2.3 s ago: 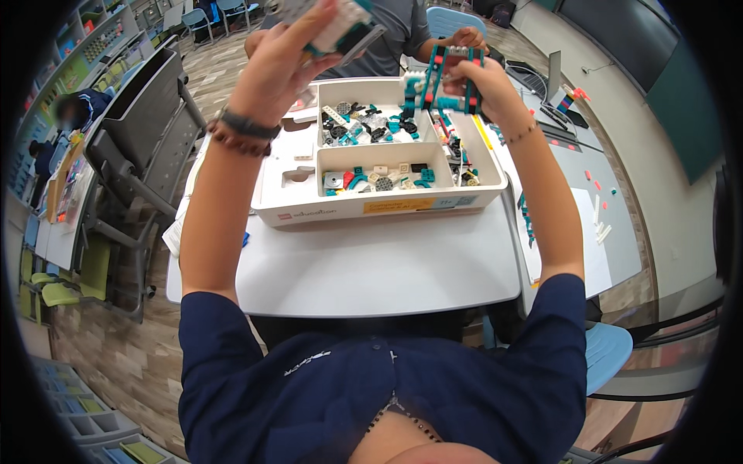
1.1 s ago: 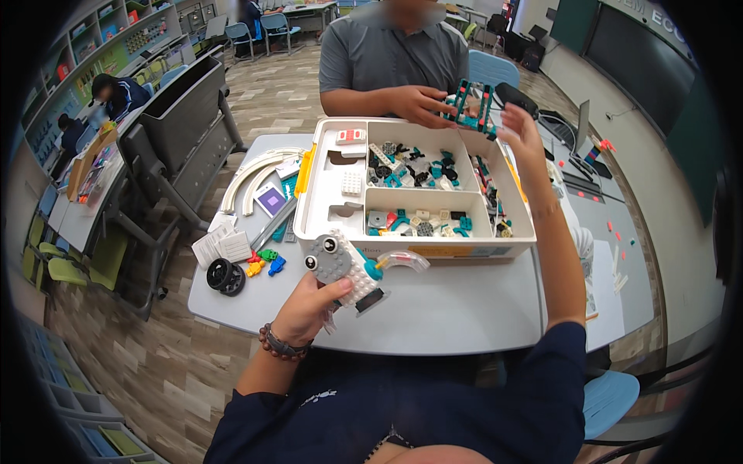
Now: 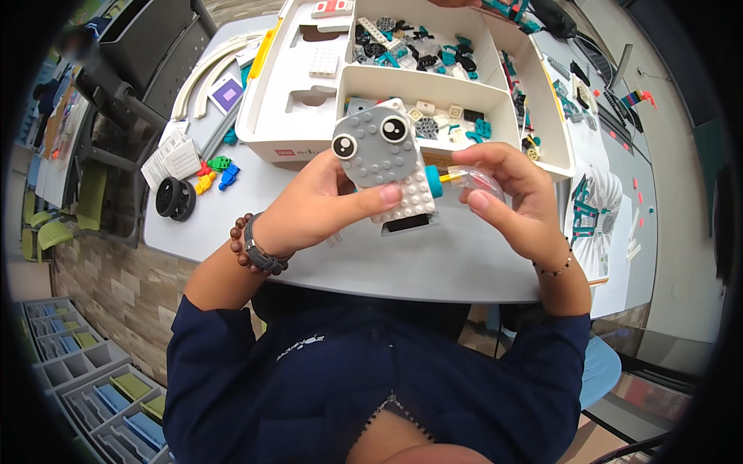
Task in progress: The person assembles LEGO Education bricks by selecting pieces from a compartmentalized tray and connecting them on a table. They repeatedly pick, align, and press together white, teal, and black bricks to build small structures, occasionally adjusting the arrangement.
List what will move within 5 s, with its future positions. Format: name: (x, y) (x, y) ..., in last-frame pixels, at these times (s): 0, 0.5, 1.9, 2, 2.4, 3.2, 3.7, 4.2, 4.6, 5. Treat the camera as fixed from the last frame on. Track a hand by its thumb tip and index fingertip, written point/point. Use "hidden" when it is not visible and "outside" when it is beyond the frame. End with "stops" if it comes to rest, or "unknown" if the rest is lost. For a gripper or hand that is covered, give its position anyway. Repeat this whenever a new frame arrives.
white and teal LEGO robot figure: (390, 168) (392, 178) (378, 214) (373, 213) (342, 200) (375, 227) (401, 208) (399, 210) stops
clear curved LEGO tube piece: (478, 182) (476, 191) hidden hidden hidden (562, 119) (530, 161) (536, 199) (541, 202) (483, 107)
round LEGO eye tile: (394, 129) (403, 142) (382, 206) (376, 209) (331, 186) (399, 213) (430, 205) stops
round LEGO eye tile: (344, 146) (354, 155) (339, 206) (333, 209) (296, 186) (373, 202) (414, 182) stops
gray rounded LEGO plate: (375, 147) (384, 159) (366, 211) (361, 212) (322, 195) (382, 216) (414, 196) stops
left hand: (400, 192)/(407, 157) (406, 203)/(407, 165) (395, 252)/(407, 209) (387, 249)/(398, 201) (352, 227)/(358, 179) (385, 243)/(380, 194) (429, 218)/(432, 166) (541, 235)/(513, 182) (546, 234)/(512, 179) (508, 129)/(487, 92)
right hand: (467, 196)/(459, 156) (461, 199)/(452, 179) (452, 241)/(461, 241) (459, 235)/(470, 236) (561, 138)/(561, 145) (557, 129)/(554, 107) (539, 175)/(536, 123) (526, 208)/(555, 202) (533, 214)/(557, 203) (577, 164)/(595, 147)

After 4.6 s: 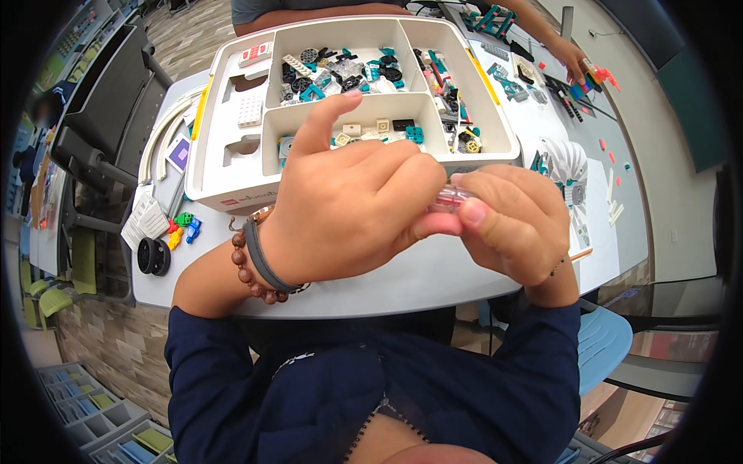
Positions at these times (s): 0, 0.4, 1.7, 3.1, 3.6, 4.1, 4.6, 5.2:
white and teal LEGO robot figure: (336, 237) (335, 238) (335, 238) (335, 238) (335, 238) (335, 238) (335, 247) (340, 254)
clear curved LEGO tube piece: (450, 200) (358, 125) (432, 233) (360, 117) (470, 111) hidden hidden hidden
left hand: (461, 231)/(413, 185) (389, 138)/(362, 109) (455, 243)/(407, 220) (371, 124)/(370, 109) (460, 111)/(462, 97) (312, 197)/(317, 179) (309, 246)/(308, 233) (308, 254)/(314, 243)
right hand: (452, 212)/(464, 196) (494, 147)/(507, 123) (439, 242)/(455, 251) (493, 106)/(494, 104) (482, 124)/(472, 101) (488, 157)/(473, 121) (338, 283)/(320, 238) (340, 274)/(325, 242)

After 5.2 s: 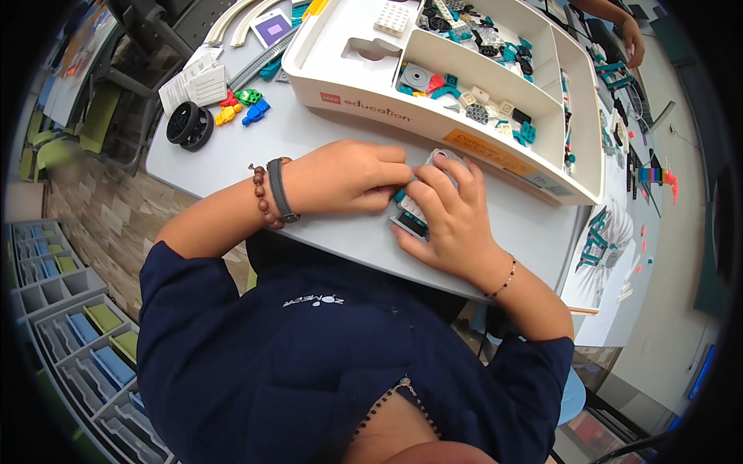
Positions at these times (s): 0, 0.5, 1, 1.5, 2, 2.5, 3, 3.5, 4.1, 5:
white and teal LEGO robot figure: (416, 206) (423, 205) (419, 200) (440, 196) (457, 207) stops
clear curved LEGO tube piece: hidden hidden hidden hidden hidden (584, 127) (572, 162) (619, 144) (570, 202) (582, 68)
short yellow LEGO axle: hidden (403, 184) (378, 165) (353, 148) (468, 194) (608, 148) hidden hidden hidden hidden
left hand: (384, 192)/(397, 184) (376, 183)/(378, 172) (389, 195)/(388, 187) (340, 151)/(342, 147) (444, 191)/(464, 187) (597, 150)/(621, 127) (564, 172)/(619, 132) unknown
right hand: (404, 227)/(411, 189) (413, 224)/(423, 187) (401, 228)/(405, 193) (407, 236)/(413, 205) (472, 219)/(490, 193) (609, 163)/(607, 162) (563, 167)/(565, 158) (621, 155)/(618, 146) (568, 216)/(563, 208) (629, 166)/(616, 156)

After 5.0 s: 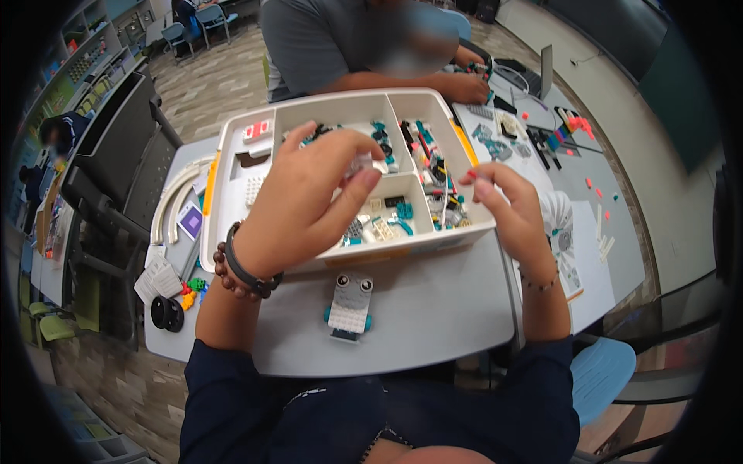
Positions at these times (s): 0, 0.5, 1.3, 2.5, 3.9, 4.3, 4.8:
clear curved LEGO tube piece: (359, 166) (435, 240) (451, 279) (509, 167) hidden hidden hidden
left hand: (364, 176)/(372, 161) (408, 237)/(412, 230) (406, 276)/(418, 279) (442, 195)/(447, 171) (338, 331)/(332, 304) (348, 334)/(335, 310) (344, 335)/(333, 311)
right hand: (477, 185)/(468, 182) (434, 238)/(423, 246) (446, 294)/(446, 281) (502, 182)/(502, 157) (389, 294)/(379, 283) (397, 297)/(389, 288) (395, 294)/(391, 288)

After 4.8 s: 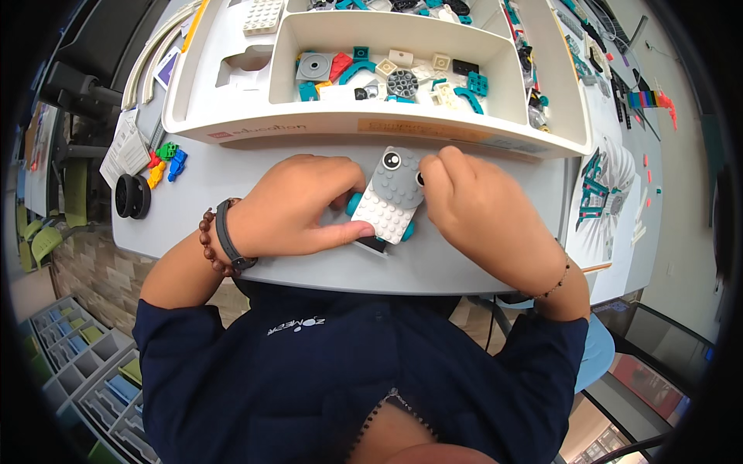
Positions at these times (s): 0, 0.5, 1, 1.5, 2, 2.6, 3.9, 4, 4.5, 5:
white and teal LEGO robot figure: (389, 202) (391, 199) (391, 203) (391, 207) (393, 204) (387, 215) (392, 223) (392, 222) (393, 206) (394, 207)
round LEGO eye tile: (391, 160) (396, 156) (400, 156) (402, 155) (396, 156) (395, 157) hidden hidden (479, 102) hidden
gray rounded LEGO plate: (399, 180) (404, 174) (406, 172) (411, 171) (408, 172) (402, 180) hidden hidden (414, 170) (411, 172)
left hand: (361, 236)/(352, 197) (365, 236)/(357, 193) (373, 239)/(363, 194) (378, 238)/(363, 194) (373, 238)/(360, 196) (372, 241)/(359, 198) (383, 236)/(369, 194) (382, 237)/(367, 195) (379, 237)/(362, 198) (378, 238)/(359, 200)
right hand: (445, 194)/(444, 185) (446, 190)/(450, 180) (464, 184)/(459, 184) (455, 178)/(457, 168) (578, 111)/(576, 106) (425, 175)/(416, 164) (411, 184)/(408, 175) (412, 185)/(409, 173) (496, 116)/(498, 106) (475, 180)/(477, 143)

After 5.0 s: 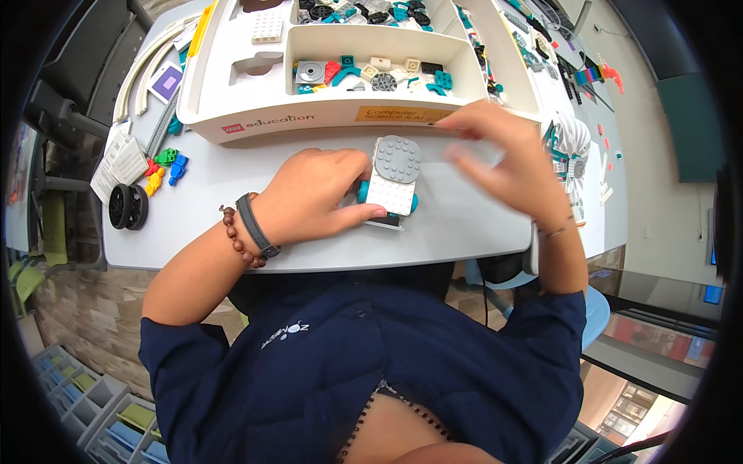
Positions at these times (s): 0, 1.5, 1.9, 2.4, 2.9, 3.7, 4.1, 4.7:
white and teal LEGO robot figure: (392, 181) (394, 195) (387, 163) (438, 74) outside outside outside outside
gray rounded LEGO plate: (397, 159) (404, 171) (412, 169) (450, 105) (422, 11) outside hidden hidden
left hand: (379, 215)/(358, 183) (377, 222)/(365, 185) (377, 188)/(378, 141) (411, 108)/(423, 30) outside outside outside outside
right hand: (456, 149)/(454, 120) (400, 190)/(409, 148) (401, 183)/(420, 145) (392, 145)/(466, 69) outside outside outside outside

